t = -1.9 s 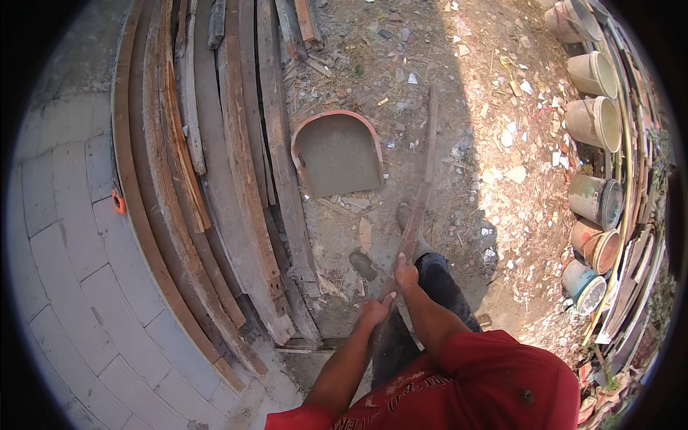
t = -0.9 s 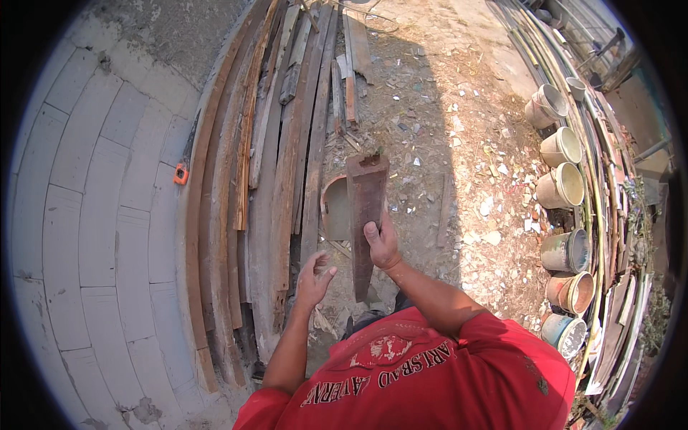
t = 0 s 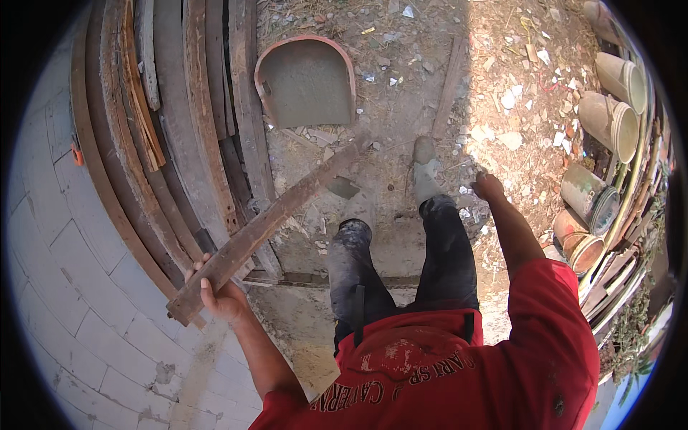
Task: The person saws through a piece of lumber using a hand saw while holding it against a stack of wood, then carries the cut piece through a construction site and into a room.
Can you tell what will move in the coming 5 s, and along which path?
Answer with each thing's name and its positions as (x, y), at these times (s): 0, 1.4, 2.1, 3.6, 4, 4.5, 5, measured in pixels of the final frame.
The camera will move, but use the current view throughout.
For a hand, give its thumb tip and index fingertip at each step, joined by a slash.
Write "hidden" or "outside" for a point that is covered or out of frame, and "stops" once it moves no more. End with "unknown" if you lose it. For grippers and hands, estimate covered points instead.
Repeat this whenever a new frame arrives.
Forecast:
thick cut piece of lumber: (269, 223) (237, 221) (101, 226) (333, 171) (343, 160) outside hidden
thin wooden slat: (448, 88) (257, 81) hidden hidden hidden hidden hidden
hand saw with orange handle: (76, 150) (76, 150) (76, 150) (79, 136) (63, 155) (142, 85) (199, 34)
left hand: (202, 278)/(192, 264) (214, 231)/(215, 230) (97, 238)/(98, 206) (106, 145)/(95, 144) (82, 146)/(82, 148) (158, 93)/(165, 98) (212, 41)/(217, 55)
right hand: (472, 182)/(481, 177) (276, 127)/(299, 114) (248, 180)/(220, 153) (347, 268)/(386, 262) (342, 228)/(385, 238) outside unknown

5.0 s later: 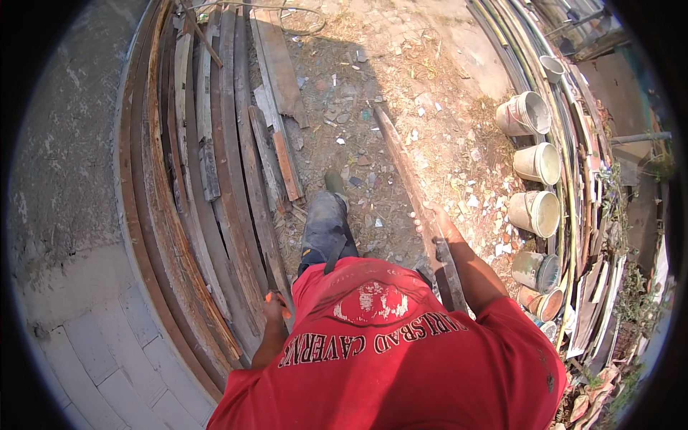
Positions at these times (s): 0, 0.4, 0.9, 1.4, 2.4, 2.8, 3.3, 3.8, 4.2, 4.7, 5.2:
thick cut piece of lumber: (427, 220) (419, 158) (383, 36) outside outside outside outside outside outside (126, 20) (101, 62)
hand saw with orange handle: (275, 298) (256, 151) (271, 34) (261, 11) outside outside outside outside outside (124, 16) (105, 41)
left hand: (275, 291)/(278, 297) (269, 161)/(266, 172) (276, 50)/(268, 59) (260, 27)/(256, 36) outside outside outside outside outside (131, 20)/(135, 21) (111, 46)/(114, 44)
right hand: (424, 202)/(413, 206) (416, 175)/(428, 184) (409, 115)/(412, 120) outside outside outside outside outside outside (132, 7)/(133, 8) (106, 42)/(105, 46)

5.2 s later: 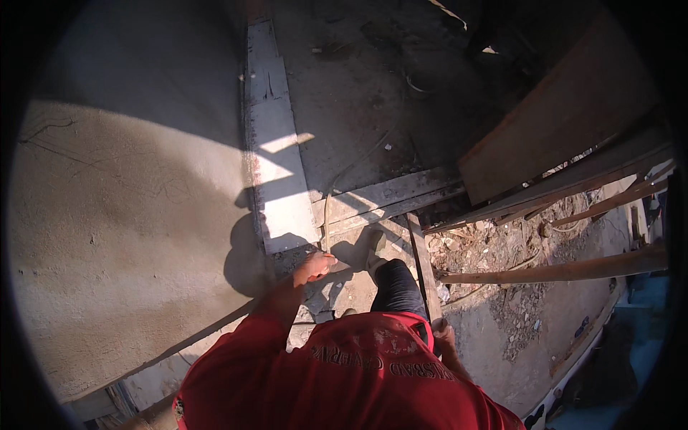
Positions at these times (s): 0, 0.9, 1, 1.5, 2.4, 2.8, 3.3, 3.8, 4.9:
thick cut piece of lumber: (426, 274) (414, 172) (411, 158) (379, 68) (351, 22) (331, 5) outside outside outside
hand saw with orange handle: (331, 259) (301, 118) (298, 102) (291, 58) (280, 6) outside hidden hidden hidden
left hand: (340, 262)/(337, 267) (313, 196)/(311, 206) (314, 173)/(312, 183) (300, 55)/(289, 66) (280, 46)/(278, 50) outside (261, 5)/(256, 11) (267, 2)/(265, 5) outside
right hand: (429, 333)/(438, 326) (415, 163)/(422, 164) (414, 147)/(421, 149) (389, 75)/(400, 76) (358, 22)/(365, 24) (333, 5)/(342, 8) outside outside outside

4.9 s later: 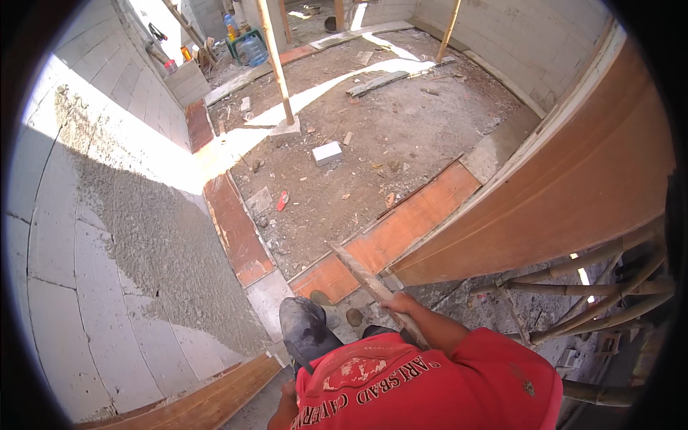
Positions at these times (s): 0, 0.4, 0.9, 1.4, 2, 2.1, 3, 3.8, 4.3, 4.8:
thick cut piece of lumber: (378, 290) (352, 246) (306, 159) (276, 119) (253, 75) (250, 67) (238, 39) (233, 39) (222, 34) (220, 35)
hand saw with orange handle: hidden hidden (221, 205) (209, 178) (200, 153) (200, 143) (200, 69) (182, 59) (178, 86) (180, 85)
left hand: (296, 376)/(298, 383) (268, 307)/(269, 313) (210, 183)/(211, 193) (211, 185)/(209, 195) (192, 127)/(191, 136) (192, 118)/(190, 124) (197, 51)/(196, 55) (183, 46)/(182, 47) (175, 72)/(172, 75) (178, 63)/(175, 66)
right hand: (381, 306)/(392, 302) (351, 262)/(365, 264) (312, 174)/(330, 176) (280, 122)/(291, 127) (248, 74)/(249, 80) (246, 66)/(247, 72) (234, 38)/(234, 41) (232, 38)/(230, 41) (222, 28)/(226, 31) (220, 30)/(223, 32)

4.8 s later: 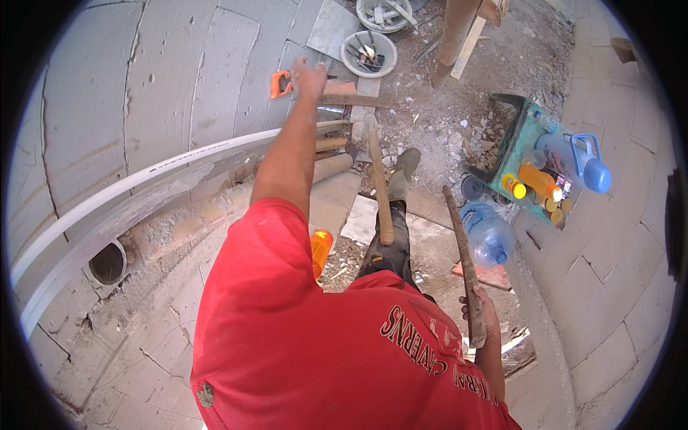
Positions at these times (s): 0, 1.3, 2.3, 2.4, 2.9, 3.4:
thick cut piece of lumber: (467, 269) (496, 374) (490, 365) (501, 365) (562, 342) (577, 341)
left hand: (320, 64)/(304, 60) (471, 417)/(479, 406) (490, 370)/(487, 365) (498, 370)/(496, 364) (541, 358)/(540, 354) (585, 330)/(582, 323)
right hand: (476, 286)/(468, 288) (434, 364)/(450, 368) (446, 399)/(452, 394) (455, 399)/(460, 394) (524, 370)/(530, 364) (539, 380)/(548, 376)

